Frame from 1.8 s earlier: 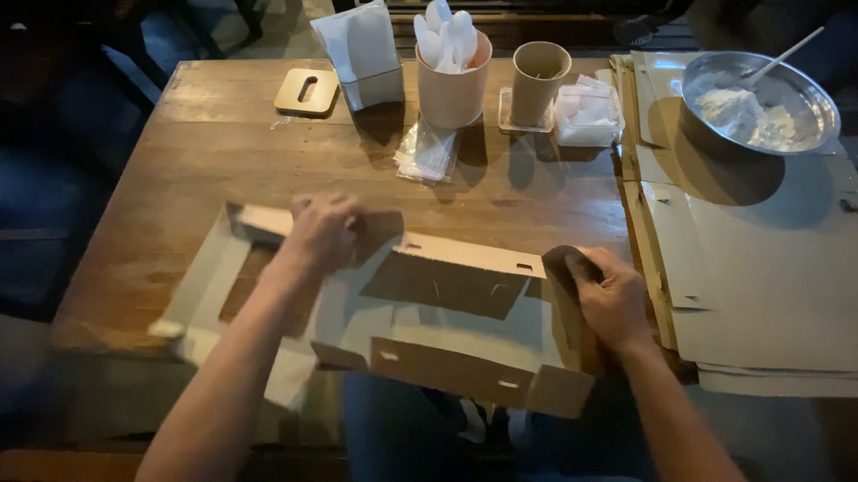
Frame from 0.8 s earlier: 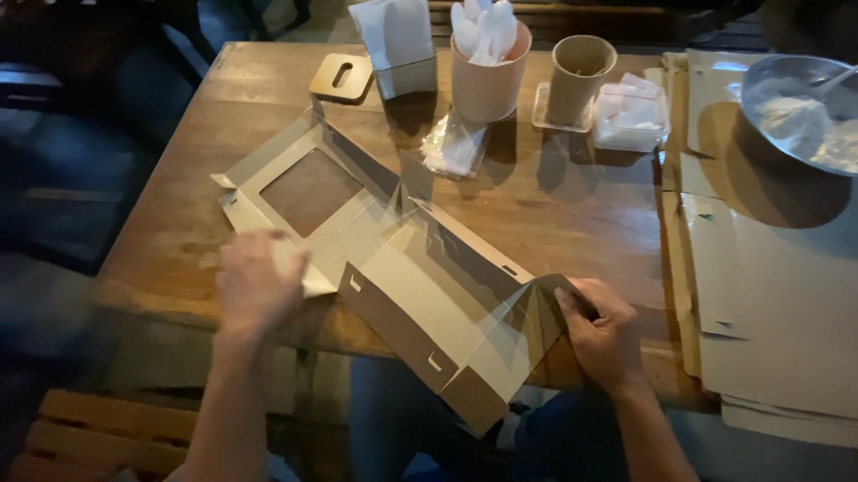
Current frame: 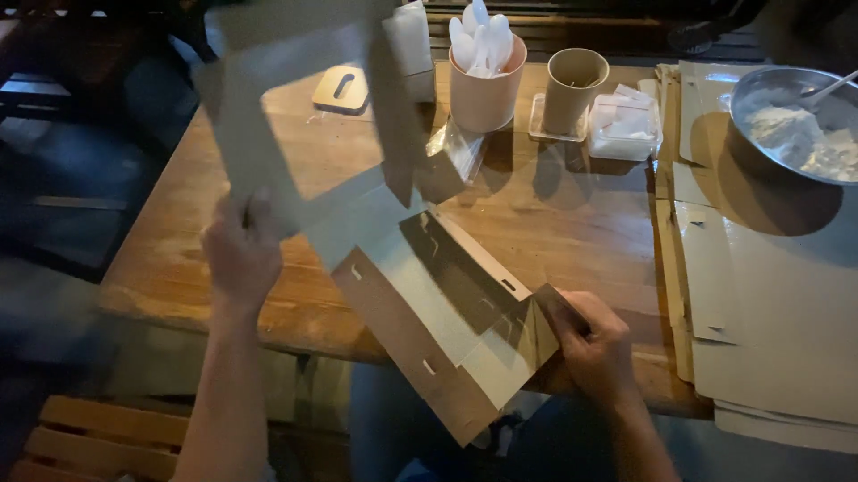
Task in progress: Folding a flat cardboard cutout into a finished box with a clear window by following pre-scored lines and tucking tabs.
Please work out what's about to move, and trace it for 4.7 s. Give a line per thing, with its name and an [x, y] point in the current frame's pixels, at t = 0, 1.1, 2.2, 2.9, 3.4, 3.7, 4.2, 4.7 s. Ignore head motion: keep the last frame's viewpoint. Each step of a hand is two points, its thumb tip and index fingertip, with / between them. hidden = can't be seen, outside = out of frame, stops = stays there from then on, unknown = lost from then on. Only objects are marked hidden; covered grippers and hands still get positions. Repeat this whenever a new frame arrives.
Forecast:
cardboard box with clear window: [382, 228] [503, 195] [495, 216] [501, 219] [498, 220] [496, 222] [500, 221] [501, 204]
left hand: [261, 194]/[261, 209] [428, 159]/[412, 138] [449, 324]/[481, 268] [401, 281]/[420, 278] [388, 304]/[407, 287] [396, 316]/[410, 296] [418, 347]/[415, 292] [437, 278]/[414, 277]
right hand: [550, 310]/[547, 297] [583, 333]/[589, 308] [566, 336]/[550, 280] [649, 332]/[608, 291] [623, 332]/[605, 299] [614, 334]/[605, 302] [607, 336]/[607, 304] [586, 302]/[591, 320]

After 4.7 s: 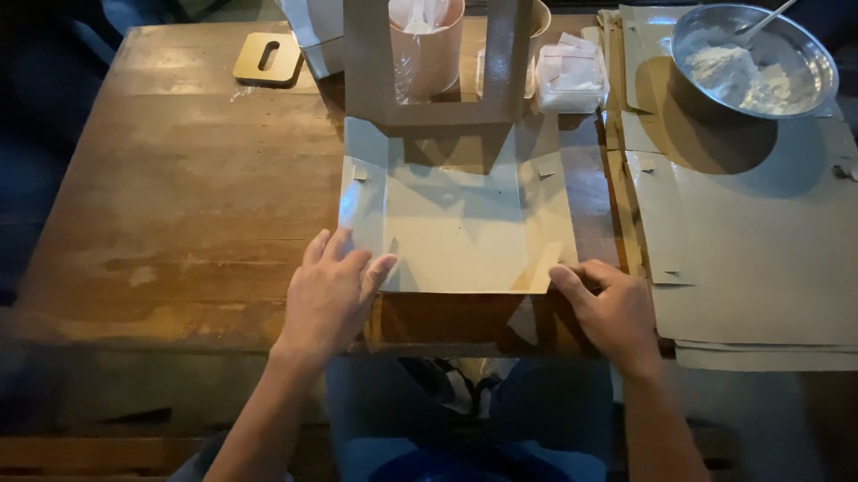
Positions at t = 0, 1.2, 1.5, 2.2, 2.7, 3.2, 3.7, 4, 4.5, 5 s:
cardboard box with clear window: [452, 174] [464, 160] [468, 162] [464, 153] [454, 152] [451, 148] [445, 159] [435, 159] stops
left hand: [393, 260]/[369, 262] [546, 256]/[528, 262] [544, 253]/[532, 267] [537, 251]/[533, 242] [527, 244]/[531, 243] [534, 242]/[529, 240] [346, 253]/[339, 259] [362, 257]/[367, 268] [394, 265]/[399, 278] [388, 263]/[396, 276]
right hand: [548, 266]/[554, 283] [565, 262]/[565, 228] [561, 264]/[569, 230] [549, 258]/[559, 230] [548, 253]/[545, 256] [539, 241]/[541, 260] [527, 257]/[551, 275] [478, 238]/[485, 240] [396, 270]/[407, 288] [406, 263]/[408, 289]

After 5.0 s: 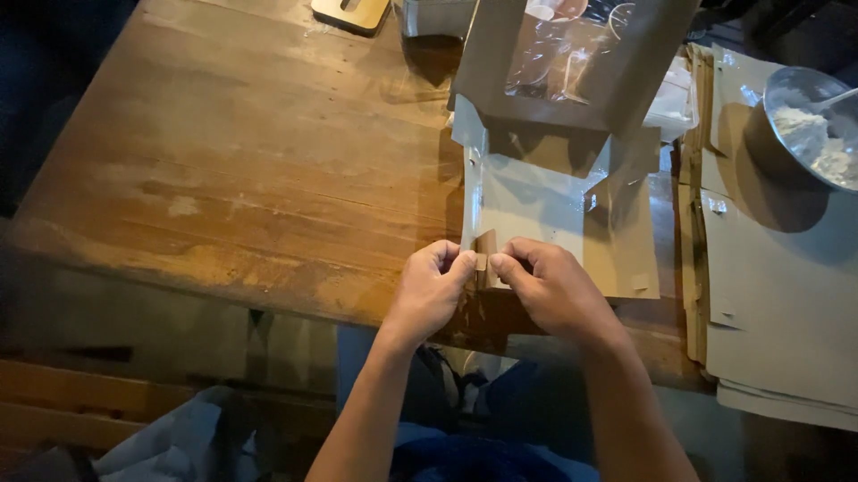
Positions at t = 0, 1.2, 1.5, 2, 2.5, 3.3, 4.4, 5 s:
cardboard box with clear window: [550, 158] [563, 156] [564, 155] [565, 158] [569, 184] [552, 222] [552, 221] [557, 242]
left hand: [473, 251]/[474, 266] [490, 250]/[488, 267] [502, 258]/[480, 271] [488, 262]/[467, 277] [504, 297]/[466, 318] [470, 229]/[472, 182] [510, 245]/[505, 183] [511, 238]/[487, 241]
right hand: [499, 256]/[493, 283] [493, 262]/[485, 266] [495, 255]/[486, 266] [511, 254]/[514, 259] [630, 240]/[632, 224] [636, 259]/[652, 226] [626, 248]/[622, 177] [619, 255]/[617, 225]

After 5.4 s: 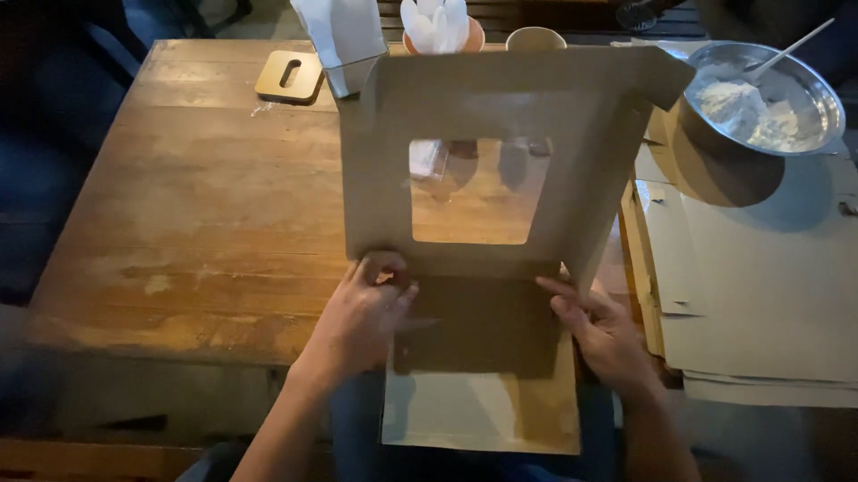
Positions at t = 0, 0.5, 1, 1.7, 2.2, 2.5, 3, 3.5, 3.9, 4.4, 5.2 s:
cardboard box with clear window: [483, 281] [482, 259] [479, 275] [472, 277] [469, 281] [469, 281] [466, 280] [469, 278] [500, 278] [500, 279] [493, 273]
left hand: [417, 298]/[411, 302] [536, 270]/[523, 299] [552, 274]/[544, 285] [552, 275]/[547, 282] [557, 281]/[549, 289] [559, 280]/[550, 289] [555, 277]/[539, 281] [563, 283]/[543, 288] [499, 277]/[492, 270] [424, 252]/[415, 257] [429, 268]/[416, 267]
right hand: [557, 303]/[540, 284] [543, 295]/[531, 274] [552, 308]/[542, 290] [573, 287]/[582, 260] [565, 278]/[577, 260] [562, 275]/[569, 261] [556, 269]/[560, 258] [539, 268]/[551, 265] [565, 265]/[572, 286] [572, 266]/[591, 269] [413, 283]/[424, 288]

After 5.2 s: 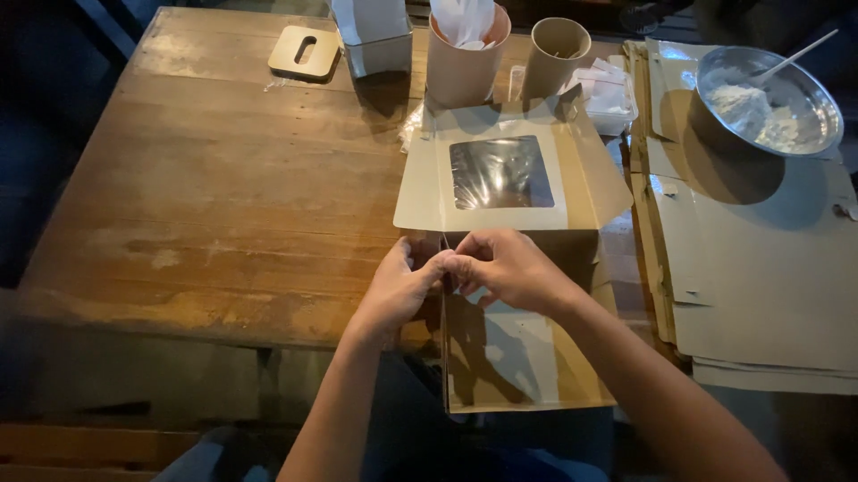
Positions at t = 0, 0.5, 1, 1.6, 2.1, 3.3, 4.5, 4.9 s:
left hand: [458, 247]/[438, 248] [446, 249]/[452, 261] [438, 257]/[435, 268] [437, 245]/[438, 260] [436, 244]/[437, 257] [439, 249]/[435, 257] [453, 233]/[447, 237] [459, 233]/[452, 232]
right hand: [442, 262]/[449, 268] [452, 263]/[451, 259] [453, 258]/[450, 258] [450, 262]/[447, 260] [454, 247]/[446, 264] [464, 281]/[460, 279] [592, 221]/[606, 205] [577, 272]/[580, 247]

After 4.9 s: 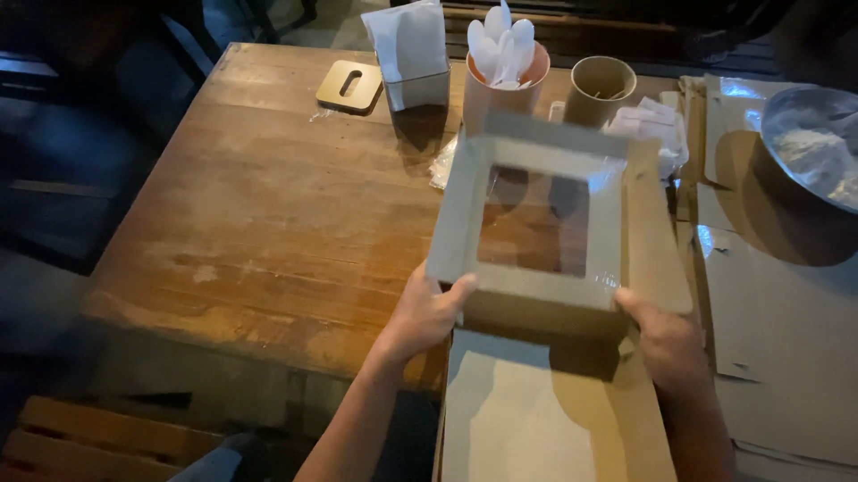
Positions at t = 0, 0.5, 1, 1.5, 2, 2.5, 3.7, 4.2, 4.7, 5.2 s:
cardboard box with clear window: [550, 315] [540, 382] [536, 391] [554, 344] [556, 341] [559, 341] [556, 356] [553, 367] [539, 371] [547, 377]
left hand: [475, 278]/[470, 275] [471, 352]/[469, 302] [459, 277]/[472, 248] [456, 257]/[458, 224] [469, 222]/[460, 201] [471, 219]/[482, 194] [490, 207]/[485, 206] [606, 225]/[594, 252] [626, 232]/[610, 245] [623, 235]/[609, 245]
right hand: [604, 328]/[610, 299] [631, 362]/[654, 329] [614, 368]/[621, 314] [599, 307]/[618, 253] [609, 232]/[624, 207] [618, 228]/[618, 191] [630, 240]/[613, 219] [615, 238]/[616, 219] [611, 248]/[616, 217] [636, 241]/[636, 223]

